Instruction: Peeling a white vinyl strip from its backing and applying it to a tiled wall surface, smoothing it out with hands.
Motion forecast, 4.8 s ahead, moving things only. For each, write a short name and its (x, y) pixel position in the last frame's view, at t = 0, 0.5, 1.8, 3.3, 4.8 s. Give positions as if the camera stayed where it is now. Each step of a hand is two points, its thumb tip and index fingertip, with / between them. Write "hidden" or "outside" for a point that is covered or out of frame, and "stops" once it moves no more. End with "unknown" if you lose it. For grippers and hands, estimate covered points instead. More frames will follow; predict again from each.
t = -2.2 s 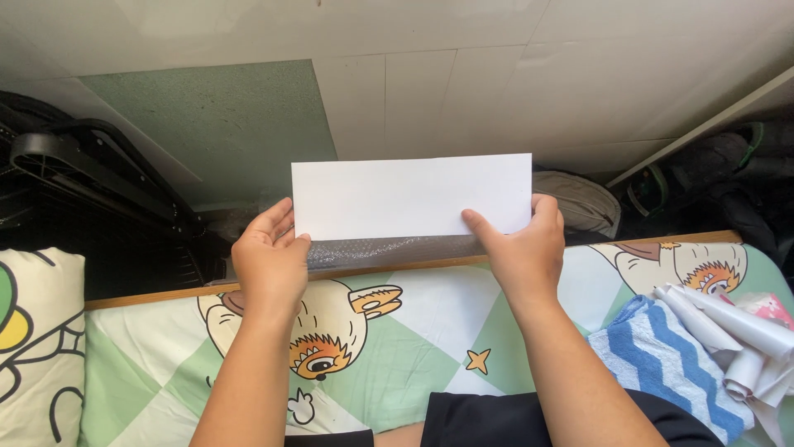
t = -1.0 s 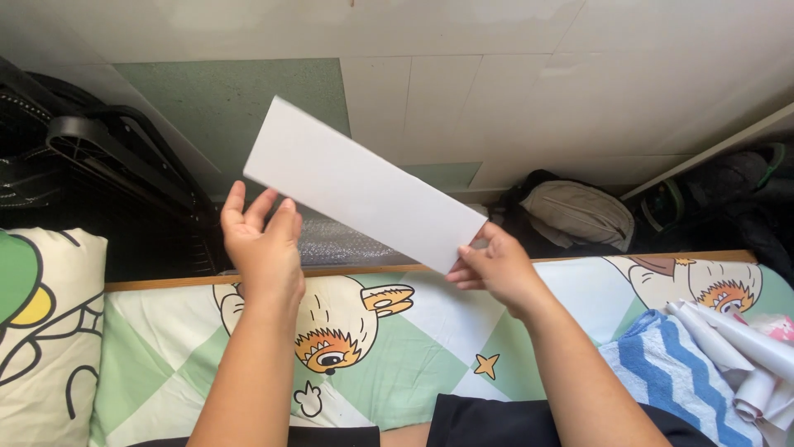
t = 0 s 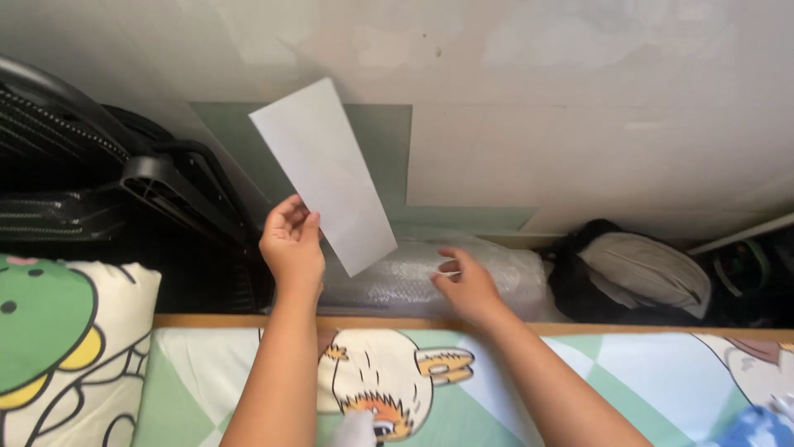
white vinyl strip: (326, 176) (342, 141) (360, 166) (367, 158) (368, 160)
left hand: (314, 213)/(300, 197) (323, 176)/(315, 165) (343, 186)/(330, 178) (350, 181)/(334, 171) (363, 192)/(338, 155)
right hand: (434, 277)/(441, 253) (388, 214)/(402, 207) (389, 210)/(403, 178) (383, 215)/(398, 178) (376, 223)/(394, 172)

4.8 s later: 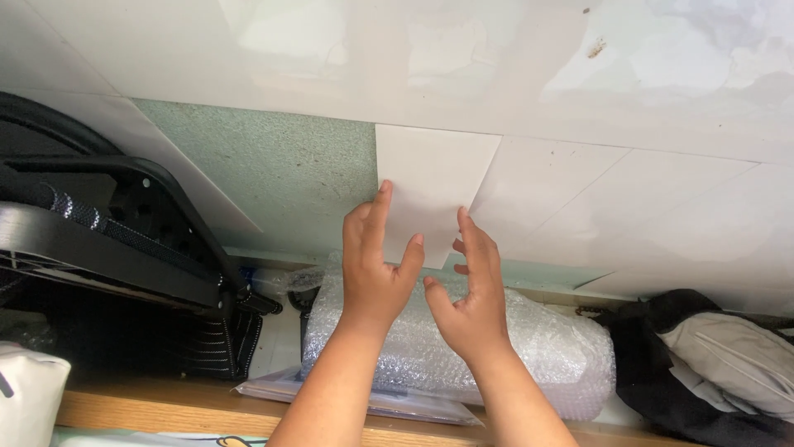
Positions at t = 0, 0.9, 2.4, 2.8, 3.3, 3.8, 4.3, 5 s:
left hand: (416, 236)/(387, 185) (419, 238)/(387, 182) (418, 235)/(383, 179) (419, 235)/(384, 178) (420, 235)/(384, 177) (424, 237)/(384, 176) (424, 235)/(396, 183) (421, 247)/(410, 215)
right hand: (431, 281)/(463, 212) (435, 279)/(469, 209) (435, 277)/(468, 206) (437, 276)/(468, 204) (437, 276)/(467, 201) (440, 267)/(462, 203) (461, 260)/(463, 206) (462, 265)/(456, 226)

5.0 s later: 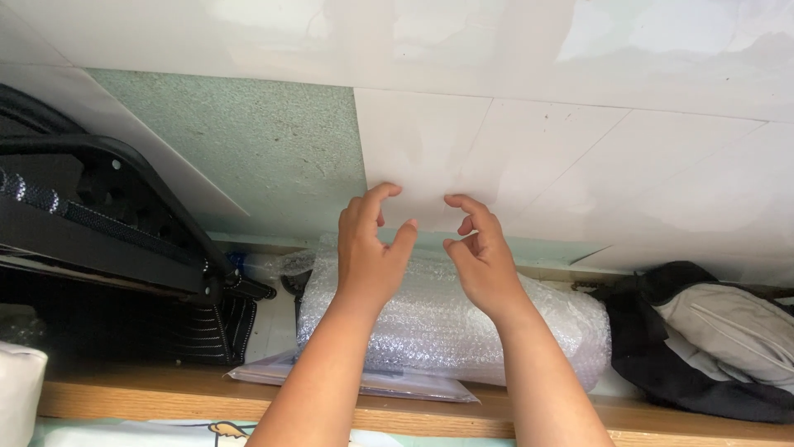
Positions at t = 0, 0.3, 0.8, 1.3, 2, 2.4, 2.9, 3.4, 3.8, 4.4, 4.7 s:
left hand: (411, 224)/(399, 191) (407, 229)/(400, 206) (403, 244)/(403, 219) (403, 251)/(403, 225) (387, 243)/(370, 227) (388, 243)/(363, 225) (393, 242)/(371, 223) (391, 238)/(365, 223) (389, 246)/(369, 227) (376, 237)/(361, 221) (376, 234)/(365, 223)
right hand: (454, 243)/(448, 202) (454, 249)/(445, 210) (448, 257)/(440, 221) (446, 262)/(440, 229) (438, 263)/(439, 232) (441, 259)/(440, 227) (429, 261)/(433, 228) (447, 255)/(444, 229) (430, 246)/(434, 235) (432, 240)/(433, 236) (432, 239)/(430, 239)

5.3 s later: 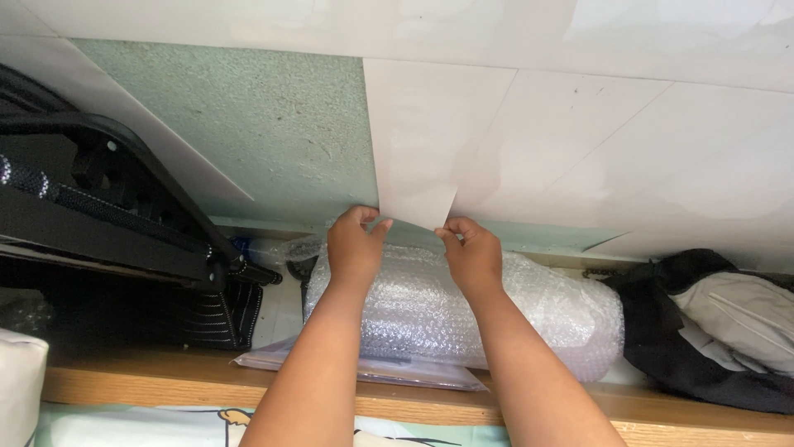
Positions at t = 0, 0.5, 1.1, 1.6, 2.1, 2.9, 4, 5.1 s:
white vinyl strip: (428, 140) (428, 143) (426, 147) (422, 154) (423, 170) (405, 164) (412, 156) (417, 152)
left hand: (387, 223)/(376, 218) (385, 224)/(380, 227) (387, 231)/(381, 234) (379, 239)/(352, 224) (399, 220)/(394, 214) (398, 205)/(389, 205) stops
right hand: (442, 232)/(441, 234) (438, 234)/(440, 236) (432, 226)/(442, 211) (433, 232)/(440, 230) (429, 253)/(440, 250) (447, 212)/(461, 211) (468, 197)/(464, 201) (468, 196)/(465, 200)

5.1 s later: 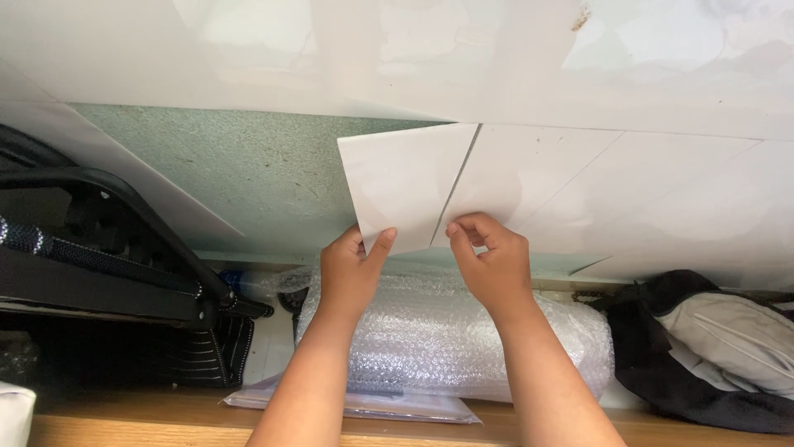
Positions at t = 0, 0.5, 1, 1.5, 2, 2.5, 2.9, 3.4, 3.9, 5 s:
left hand: (388, 233)/(380, 235) (392, 233)/(379, 231) (393, 229)/(378, 226) (393, 226)/(376, 224) (393, 219)/(385, 225) (393, 217)/(382, 223) (392, 231)/(397, 232) (390, 226)/(397, 226) (388, 227)/(393, 225) (389, 218)/(395, 221)
right hand: (452, 228)/(448, 231) (450, 229)/(447, 232) (452, 227)/(448, 232) (443, 235)/(433, 225) (420, 242)/(416, 176) (407, 244)/(415, 150) (412, 244)/(421, 150) (410, 243)/(425, 144) (412, 243)/(437, 148) (418, 232)/(436, 131)

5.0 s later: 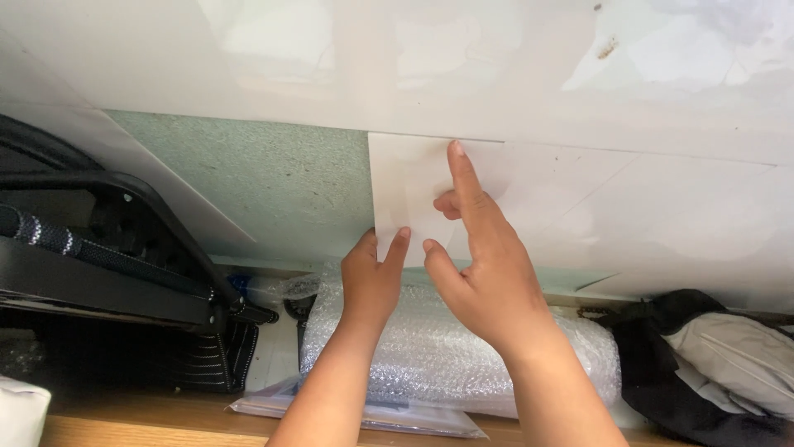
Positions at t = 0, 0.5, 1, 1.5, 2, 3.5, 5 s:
left hand: (403, 230)/(408, 233) (406, 226)/(398, 234) (406, 228)/(402, 239) (408, 226)/(398, 234) (409, 227)/(396, 235) (401, 248)/(360, 231) (419, 226)/(361, 180)
right hand: (435, 245)/(457, 148) (468, 236)/(470, 184) (482, 261)/(456, 245) (451, 299)/(440, 265) (449, 295)/(440, 267) (430, 262)/(421, 267) (432, 252)/(424, 261)

